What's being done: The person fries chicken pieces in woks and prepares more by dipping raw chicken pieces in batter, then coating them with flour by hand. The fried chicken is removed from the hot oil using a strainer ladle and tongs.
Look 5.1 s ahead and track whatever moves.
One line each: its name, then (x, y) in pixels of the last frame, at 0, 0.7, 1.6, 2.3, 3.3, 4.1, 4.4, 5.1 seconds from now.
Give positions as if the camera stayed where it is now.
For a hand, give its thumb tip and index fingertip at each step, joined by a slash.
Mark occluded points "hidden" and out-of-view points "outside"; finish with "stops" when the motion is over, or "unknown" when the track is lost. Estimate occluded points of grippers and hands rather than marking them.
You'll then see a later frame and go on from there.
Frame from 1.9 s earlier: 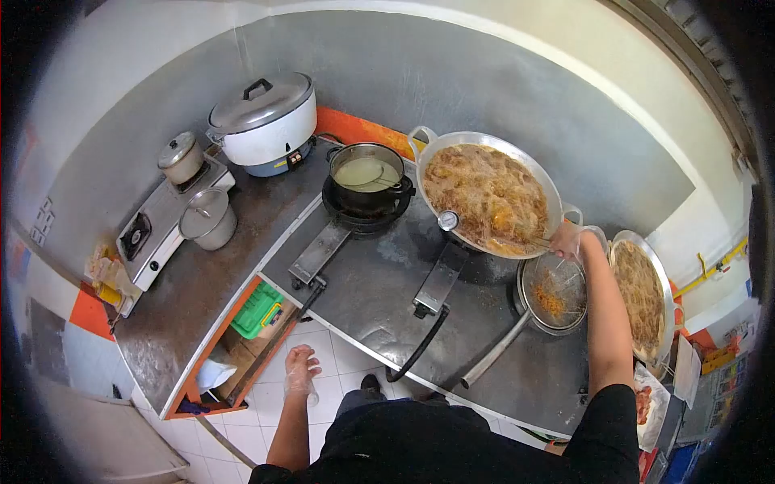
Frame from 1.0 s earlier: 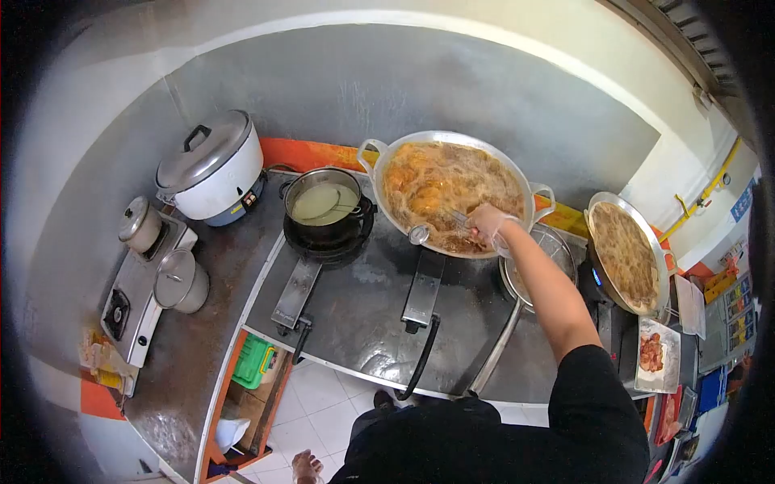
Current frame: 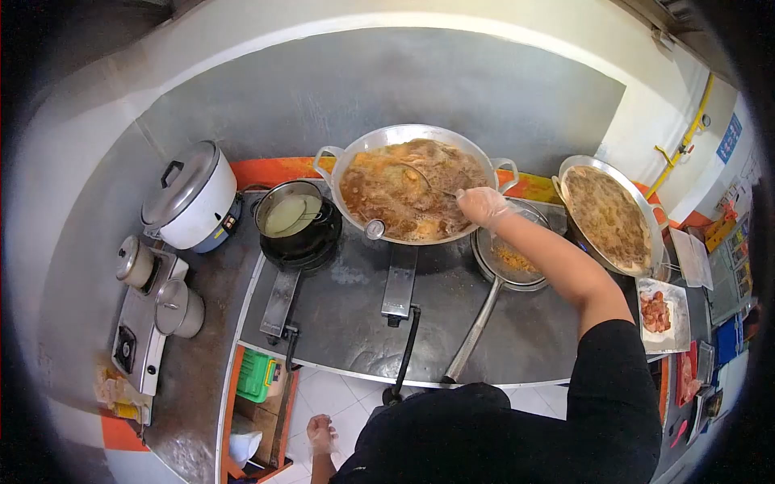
wire mesh skimmer ladle: (421, 184) (469, 193) (419, 196) (429, 196) (481, 168) (431, 208) (424, 203) (422, 170)
left hand: (326, 418)/(325, 419) (385, 331)/(390, 334) (388, 322)/(396, 326) (387, 322)/(398, 324) (388, 320)/(396, 321) (394, 319)/(398, 323) (394, 319)/(399, 325) (329, 386)/(336, 391)
right hand: (467, 202)/(467, 199) (542, 215)/(533, 203) (472, 232)/(466, 224) (479, 243)/(474, 241) (512, 197)/(512, 196) (448, 214)/(448, 217) (435, 212)/(432, 212) (474, 188)/(470, 186)

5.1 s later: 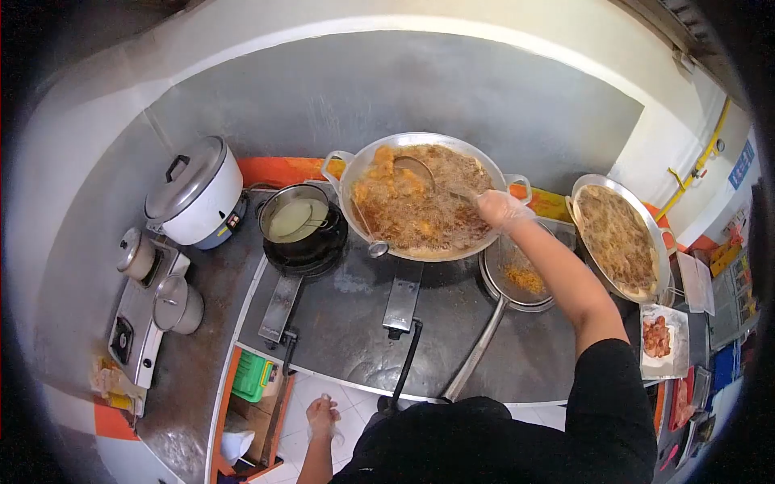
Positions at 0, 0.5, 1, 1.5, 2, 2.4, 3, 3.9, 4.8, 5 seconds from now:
wire mesh skimmer ladle: (434, 183) (467, 203) (489, 219) (486, 220) (561, 259) (525, 287) (525, 287) (525, 287) hidden hidden
left hand: (325, 395)/(332, 401) (316, 422)/(319, 428) (317, 411)/(316, 418) (321, 413)/(319, 419) (325, 424)/(324, 429) (468, 420)/(468, 417) (586, 365)/(588, 371) (595, 356)/(590, 360) (652, 339)/(644, 351) (650, 337)/(649, 346)
right hand: (487, 206)/(482, 203) (537, 232)/(524, 218) (561, 267)/(547, 240) (530, 272)/(529, 261) (562, 329)/(564, 314) (553, 332)/(541, 328) (632, 402)/(628, 392) (688, 353)/(690, 346) (664, 365)/(657, 361) (663, 363)/(648, 365)

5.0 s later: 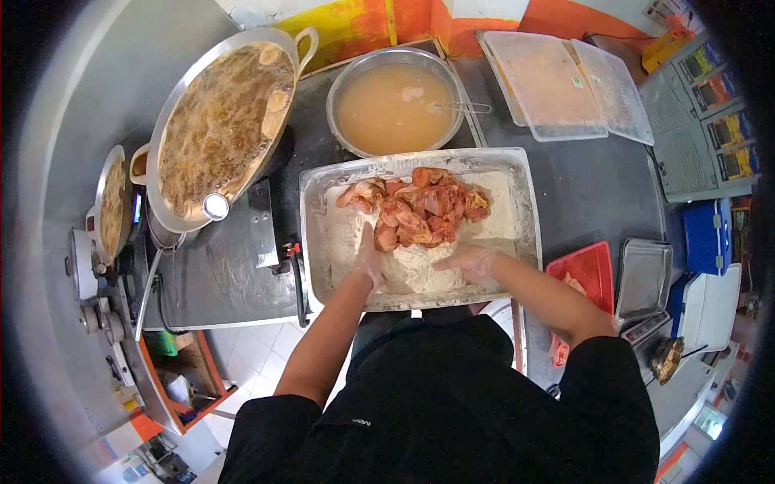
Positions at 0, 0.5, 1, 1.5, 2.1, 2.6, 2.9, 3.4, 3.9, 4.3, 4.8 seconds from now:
pile of raw chicken pieces: (415, 208) (412, 200) (413, 209) (412, 210) (417, 209) (406, 215) (400, 222) (412, 213) (417, 222) (412, 232) (412, 219)
left hand: (371, 223)/(402, 229) (364, 228)/(382, 220) (347, 218)/(368, 224) (389, 239)/(392, 240) (362, 191)/(381, 195) (353, 217)/(362, 224) (356, 202)/(379, 216) (354, 210)/(356, 209) (386, 189)/(390, 194) (357, 207)/(378, 218) (388, 236)/(381, 231)
right hand: (432, 267)/(434, 257) (432, 240)/(432, 222) (441, 248)/(440, 244) (430, 237)/(433, 225) (465, 178)/(456, 179) (454, 207)/(453, 196) (439, 228)/(439, 228) (459, 185)/(462, 183) (425, 185)/(431, 182) (461, 236)/(466, 233) (430, 212)/(439, 191)

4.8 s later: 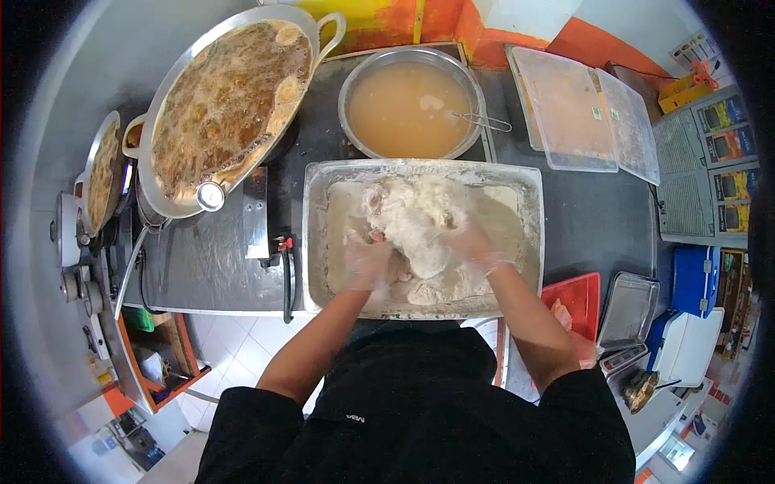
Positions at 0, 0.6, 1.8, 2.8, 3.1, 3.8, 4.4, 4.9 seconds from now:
left hand: (386, 242)/(379, 235) (403, 197)/(410, 206) (360, 198)/(377, 201) (388, 236)/(393, 240) (358, 260)/(359, 252) (403, 243)/(407, 246) (388, 188)/(401, 197) (368, 195)/(371, 191)
right hand: (436, 227)/(446, 205) (429, 205)/(430, 200) (446, 203)/(451, 198) (428, 232)/(420, 233) (468, 270)/(472, 259) (445, 235)/(451, 210) (441, 199)/(436, 203) (479, 207)/(479, 203)

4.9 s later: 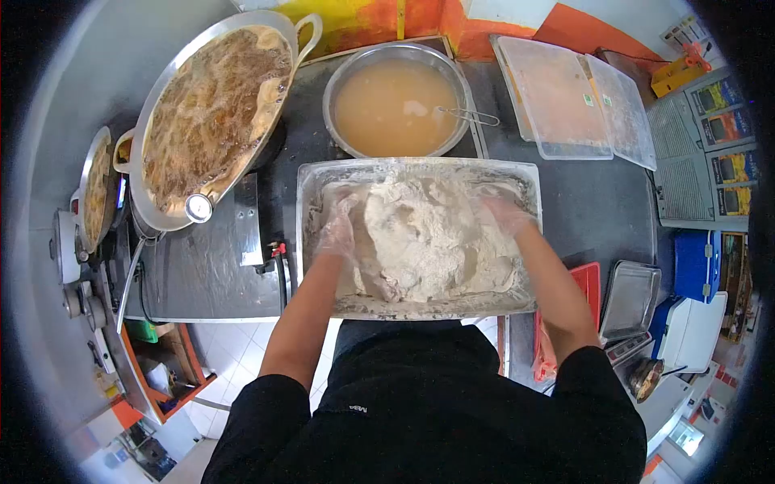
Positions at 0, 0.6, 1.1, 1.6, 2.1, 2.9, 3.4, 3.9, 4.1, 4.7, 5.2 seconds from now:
left hand: (357, 196)/(360, 192) (380, 210)/(376, 210) (390, 228)/(388, 217) (376, 200)/(385, 197) (366, 226)/(368, 228) (346, 206)/(350, 202) (398, 213)/(401, 223) (353, 224)/(351, 225) (343, 207)/(360, 208) (357, 251)/(351, 250) (382, 255)/(389, 249)
right hand: (470, 202)/(471, 197) (463, 234)/(462, 222) (423, 227)/(429, 212) (452, 200)/(445, 197) (465, 241)/(465, 234) (486, 229)/(494, 223) (431, 232)/(425, 232) (472, 200)/(489, 193) (462, 184)/(454, 187) (456, 242)/(461, 225) (407, 241)/(426, 222)

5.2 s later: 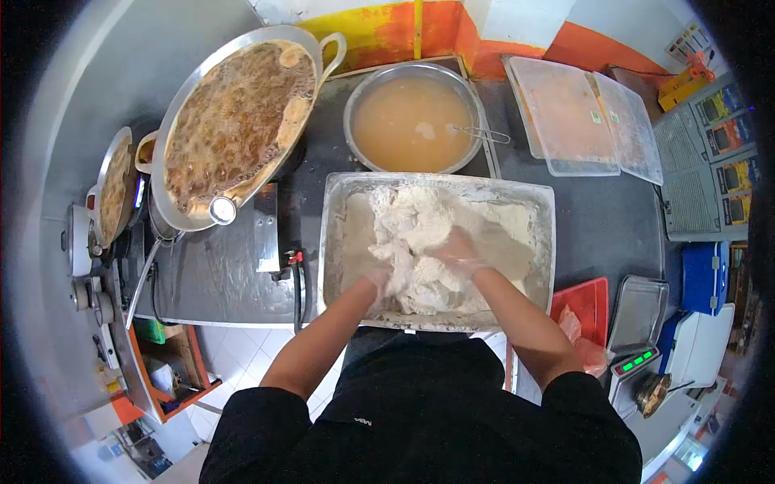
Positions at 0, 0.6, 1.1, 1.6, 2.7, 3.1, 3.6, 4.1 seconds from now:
pile of raw chicken pieces: (420, 248) (419, 250) (421, 254) (422, 244) (417, 266) (405, 250) (405, 250) (406, 263)
flour-coated chicken piece: hidden hidden hidden hidden hidden (430, 223) (417, 110) (416, 106)
left hand: (397, 266)/(403, 261) (378, 202)/(393, 207) (371, 230)/(375, 237) (429, 241)/(431, 250) (426, 289)/(431, 270) (353, 276)/(339, 258) (354, 269)/(332, 249) (397, 201)/(386, 200)
right hand: (422, 253)/(440, 236) (419, 211)/(417, 211) (470, 252)/(466, 240) (456, 234)/(455, 229) (436, 290)/(432, 260) (428, 232)/(429, 213) (416, 111)/(418, 113) (408, 224)/(411, 218)

